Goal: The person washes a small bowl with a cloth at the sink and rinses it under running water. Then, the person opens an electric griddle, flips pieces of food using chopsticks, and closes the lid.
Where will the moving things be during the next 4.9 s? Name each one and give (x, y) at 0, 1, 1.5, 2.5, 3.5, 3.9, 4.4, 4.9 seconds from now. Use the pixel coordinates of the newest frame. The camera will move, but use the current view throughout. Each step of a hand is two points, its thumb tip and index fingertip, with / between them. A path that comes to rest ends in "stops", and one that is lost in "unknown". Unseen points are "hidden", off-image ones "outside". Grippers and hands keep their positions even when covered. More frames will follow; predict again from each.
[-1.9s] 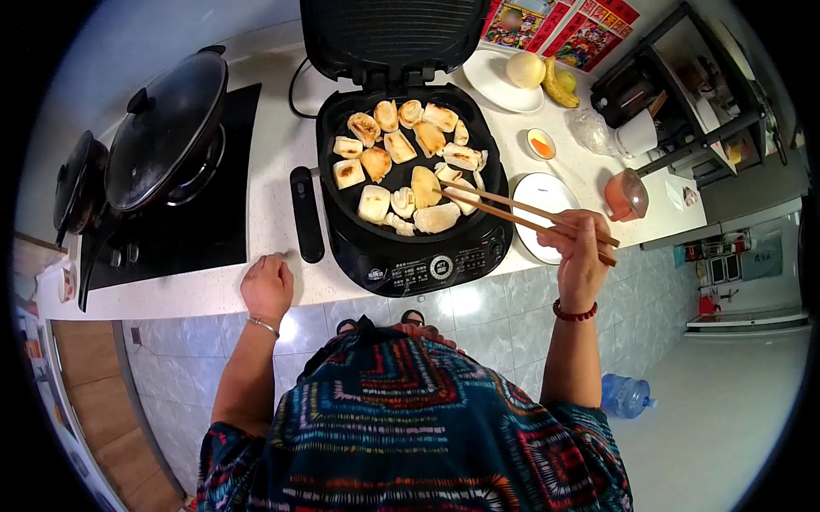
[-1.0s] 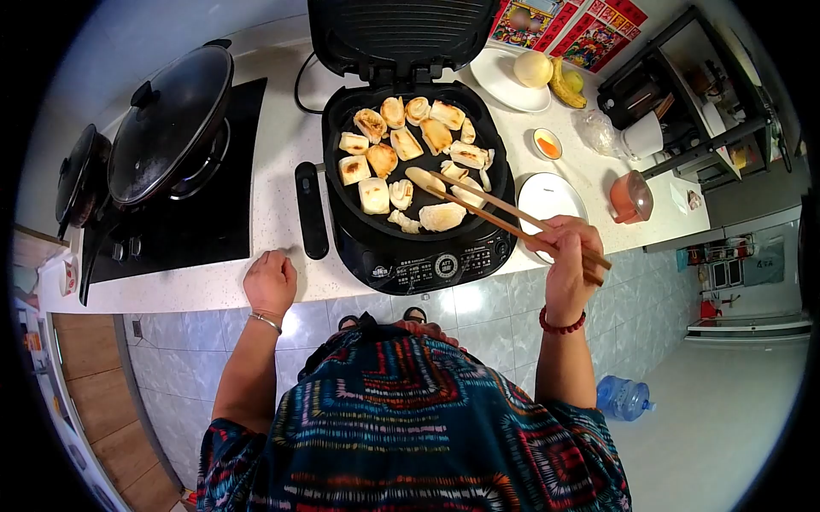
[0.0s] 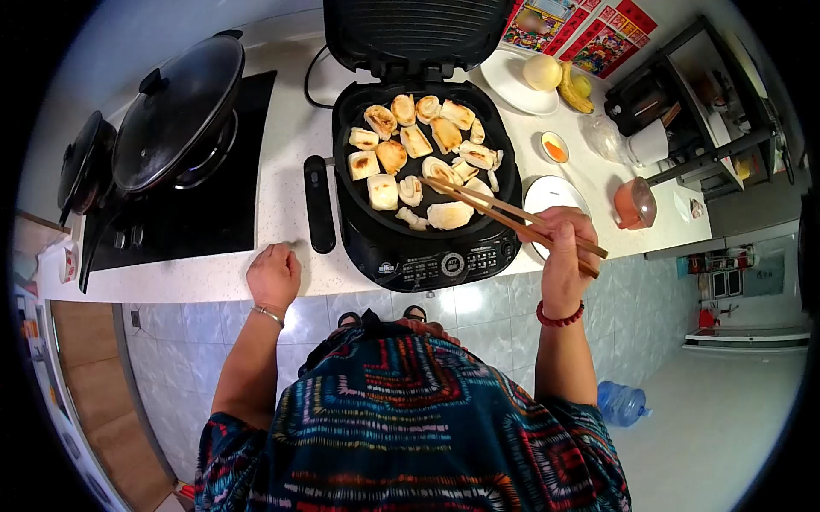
wooden chopsticks: (515, 219) (463, 253) (480, 242) (440, 258) (505, 245) (491, 241) (492, 234) (516, 227)
right hand: (563, 222)/(543, 226) (491, 301)/(495, 293) (523, 263)/(511, 259) (475, 303)/(475, 294) (567, 240)/(545, 242) (552, 238)/(533, 242) (564, 229)/(542, 234) (588, 234)/(567, 230)

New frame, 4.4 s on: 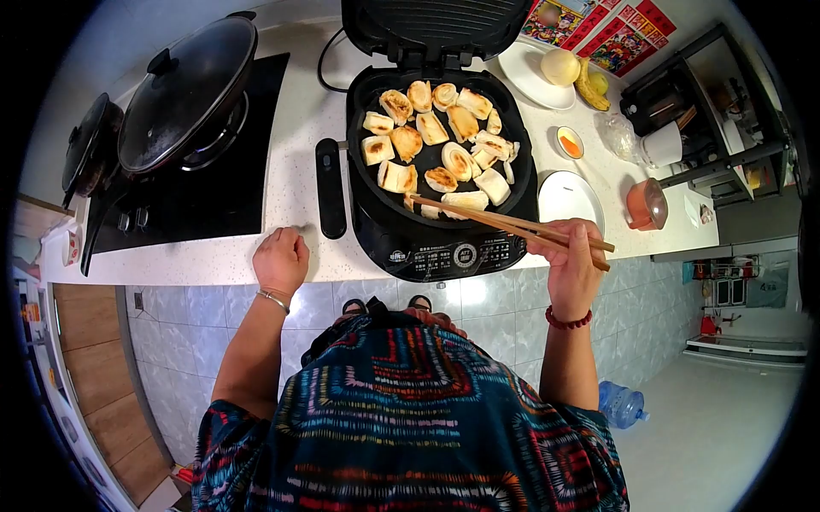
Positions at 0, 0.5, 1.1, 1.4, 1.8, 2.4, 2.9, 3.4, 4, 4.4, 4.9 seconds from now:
wooden chopsticks: (509, 227) (534, 221) (528, 227) (515, 232) (510, 235) (518, 245) (508, 221) (508, 237) (520, 240) (531, 229) (526, 230)
small round bread slice: (441, 180) (440, 179) (429, 164) stops
right hand: (582, 226)/(559, 229) (606, 232)/(585, 227) (595, 227)/(570, 227) (571, 231)/(551, 234) (565, 249)/(549, 249) (575, 260)/(558, 259) (576, 215)/(554, 215) (557, 252)/(546, 253) (570, 252)/(556, 251) (586, 222)/(564, 226) (578, 232)/(559, 237)

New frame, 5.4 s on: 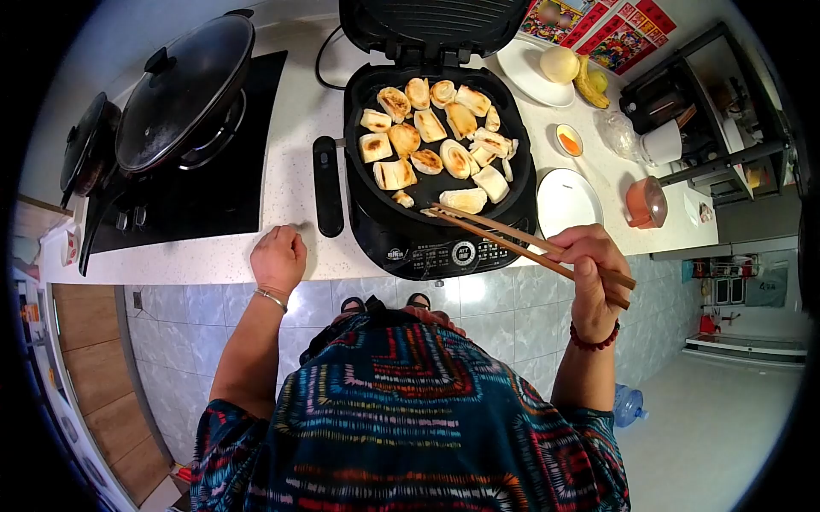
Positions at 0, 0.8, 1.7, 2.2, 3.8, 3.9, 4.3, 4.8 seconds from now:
wooden chopsticks: (530, 247) (581, 198) (579, 195) (578, 195) (585, 220) (588, 223) (571, 215) (578, 200)
right hand: (577, 258)/(564, 257) (641, 177)/(624, 182) (638, 172)/(623, 184) (645, 183)/(624, 187) (646, 227)/(628, 224) (651, 226)/(630, 227) (632, 219)/(613, 217) (639, 206)/(617, 201)

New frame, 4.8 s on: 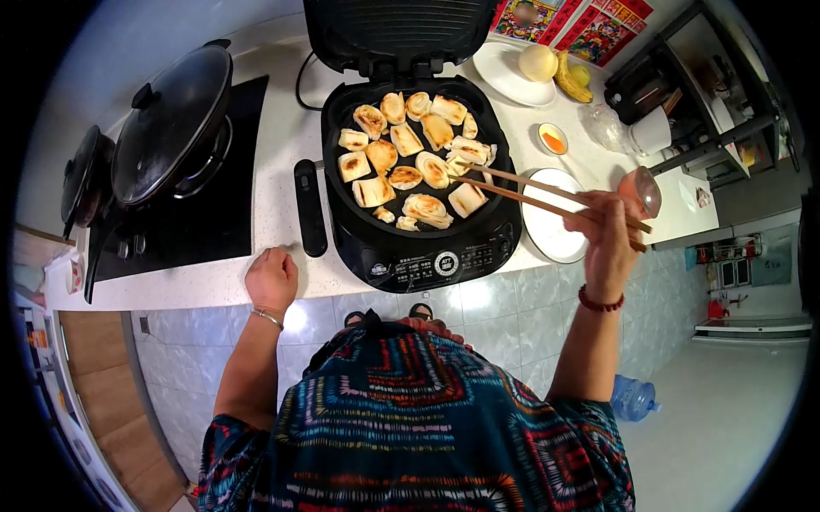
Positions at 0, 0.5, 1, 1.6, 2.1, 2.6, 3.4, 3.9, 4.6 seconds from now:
wooden chopsticks: (553, 201) (527, 178) (515, 151) (468, 113) (460, 118) (504, 121) (573, 167) (571, 185) (594, 217)
left hand: (287, 256)/(284, 259) (286, 257)/(283, 259) (286, 257)/(284, 259) (286, 257)/(283, 259) (285, 257)/(283, 258) (284, 258)/(283, 259) (286, 256)/(283, 258) (284, 256)/(282, 262) outside
right hand: (618, 200)/(595, 198) (585, 179)/(564, 178) (565, 150)/(544, 151) (509, 106)/(494, 109) (494, 110)/(478, 113) (540, 114)/(527, 119) (607, 166)/(592, 166) (617, 187)/(598, 185) (655, 255)/(637, 243)

